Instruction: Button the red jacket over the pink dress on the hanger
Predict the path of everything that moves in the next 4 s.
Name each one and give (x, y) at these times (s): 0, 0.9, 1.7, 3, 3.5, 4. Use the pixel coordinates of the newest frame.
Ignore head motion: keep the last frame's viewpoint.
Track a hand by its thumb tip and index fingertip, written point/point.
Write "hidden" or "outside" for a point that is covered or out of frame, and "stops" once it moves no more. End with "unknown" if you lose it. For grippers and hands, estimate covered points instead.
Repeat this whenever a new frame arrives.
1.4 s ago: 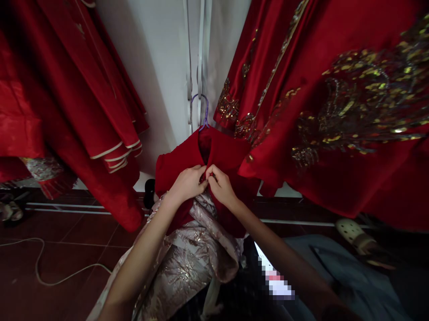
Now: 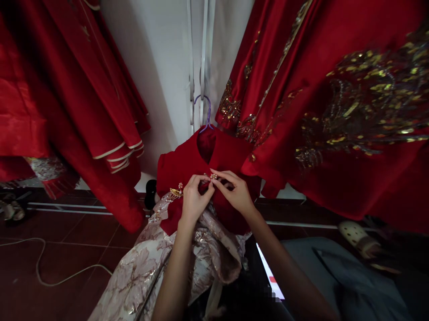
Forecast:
red jacket: (208, 167) (207, 167) (206, 176) stops
left hand: (212, 185)/(212, 182) (214, 190)/(217, 181) (222, 212)/(224, 207) (186, 196)/(186, 191) stops
right hand: (216, 183)/(211, 171) (215, 183)/(209, 169) (246, 198)/(248, 188) (191, 194)/(189, 190) stops

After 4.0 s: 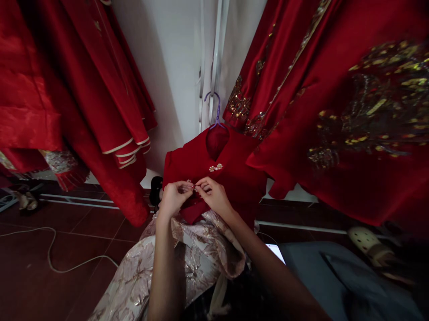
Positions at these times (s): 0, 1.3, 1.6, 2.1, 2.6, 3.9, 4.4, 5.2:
left hand: (194, 191)/(194, 187) (196, 207)/(200, 203) (196, 205)/(207, 204) (201, 209)/(207, 207) (195, 213)/(203, 210) (196, 204)/(197, 203) (197, 206)/(198, 204) (192, 208)/(196, 207)
right hand: (199, 189)/(197, 187) (217, 214)/(219, 209) (219, 216)/(222, 209) (220, 212)/(227, 207) (227, 204)/(228, 195) (202, 199)/(205, 197) (201, 204)/(202, 200) (201, 210)/(199, 203)

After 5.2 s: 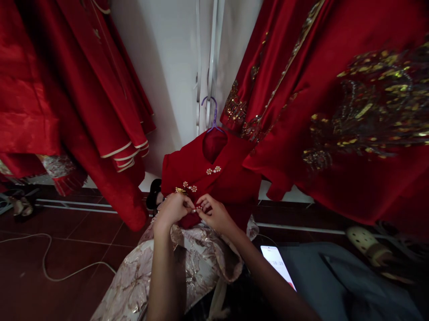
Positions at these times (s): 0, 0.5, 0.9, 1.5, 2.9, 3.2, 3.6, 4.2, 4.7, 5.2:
red jacket: (211, 178) (211, 179) (209, 179) (211, 179) (211, 179) (211, 179) (211, 179) (215, 178) (218, 180) (220, 180)
left hand: (190, 210)/(195, 210) (188, 210)/(189, 206) (195, 214)/(193, 208) (197, 206)/(196, 205) (195, 193)/(195, 192) (190, 188)/(191, 186) (190, 188)/(192, 187) (209, 175)/(209, 167) (218, 173)/(216, 171) (220, 170)/(218, 171)
right hand: (199, 212)/(198, 206) (219, 194)/(217, 194) (214, 202)/(209, 204) (208, 212)/(201, 205) (205, 209)/(204, 206) (208, 210)/(206, 207) (208, 210)/(206, 207) (216, 219)/(213, 215) (229, 228)/(222, 225) (230, 210)/(226, 204)

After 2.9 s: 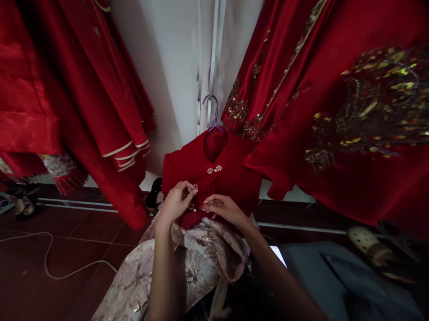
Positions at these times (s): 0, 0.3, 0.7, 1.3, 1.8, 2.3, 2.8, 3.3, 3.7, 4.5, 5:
red jacket: (212, 178) (212, 178) (212, 178) (218, 176) (223, 178) (228, 177) (224, 156) (216, 157) (182, 191) (182, 207) (182, 207)
pink brocade dress: (190, 259) (190, 259) (190, 259) (190, 259) (190, 259) (190, 259) (190, 259) (190, 259) (190, 259) (205, 230) (204, 235)
left hand: (195, 192)/(195, 192) (191, 187)/(191, 185) (191, 187)/(193, 186) (210, 174)/(210, 166) (219, 173)/(217, 170) (221, 169)/(219, 170) (188, 157)/(189, 140) (170, 157)/(172, 157) (172, 184)/(176, 178) (175, 154)/(174, 157) (166, 167)/(163, 173)
right hand: (206, 208)/(205, 205) (209, 210)/(207, 207) (209, 209)/(207, 206) (217, 218)/(214, 215) (230, 227)/(223, 225) (231, 209)/(227, 203) (212, 151)/(233, 147) (237, 150)/(248, 150) (245, 156)/(254, 154) (261, 150)/(260, 153) (266, 173)/(267, 176)

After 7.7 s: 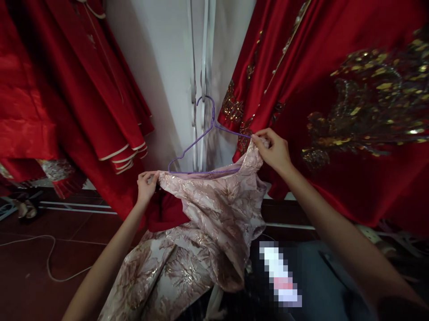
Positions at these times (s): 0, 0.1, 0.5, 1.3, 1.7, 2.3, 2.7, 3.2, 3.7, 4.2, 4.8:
red jacket: (164, 210) (164, 210) (164, 210) (164, 202) (182, 194) (176, 185) (173, 185) (169, 188) (164, 189) (167, 190) (161, 188)
left hand: (156, 174)/(157, 174) (157, 173)/(157, 173) (169, 158)/(169, 157) (159, 163)/(155, 171) (189, 137)/(186, 144) (182, 148)/(182, 155) (176, 145)/(180, 149) (180, 146)/(183, 152) (178, 148)/(180, 154) (180, 151)/(180, 157) (177, 151)/(177, 155)
right hand: (253, 137)/(254, 137) (255, 137)/(254, 137) (249, 143)/(249, 143) (250, 143)/(250, 143) (246, 151)/(245, 154) (218, 163)/(216, 167) (205, 163)/(199, 169) (215, 171)/(208, 173) (210, 168)/(208, 168) (222, 162)/(220, 161) (209, 167)/(204, 173)

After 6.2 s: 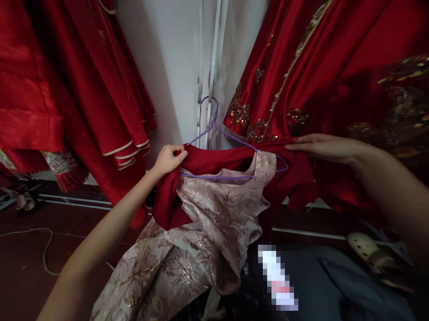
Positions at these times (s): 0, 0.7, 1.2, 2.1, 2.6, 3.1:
red jacket: (204, 164) (225, 165) (220, 163) (224, 171) stops
left hand: (183, 153)/(178, 159) (195, 158)/(193, 162) (194, 173)/(190, 169) (217, 186)/(214, 183) (218, 190)/(219, 188) (217, 188)/(216, 190)
right hand: (289, 143)/(290, 146) (222, 176)/(224, 178) (248, 171)/(250, 167) (225, 189)/(223, 180) (226, 185)/(224, 180) (223, 187)/(220, 179)

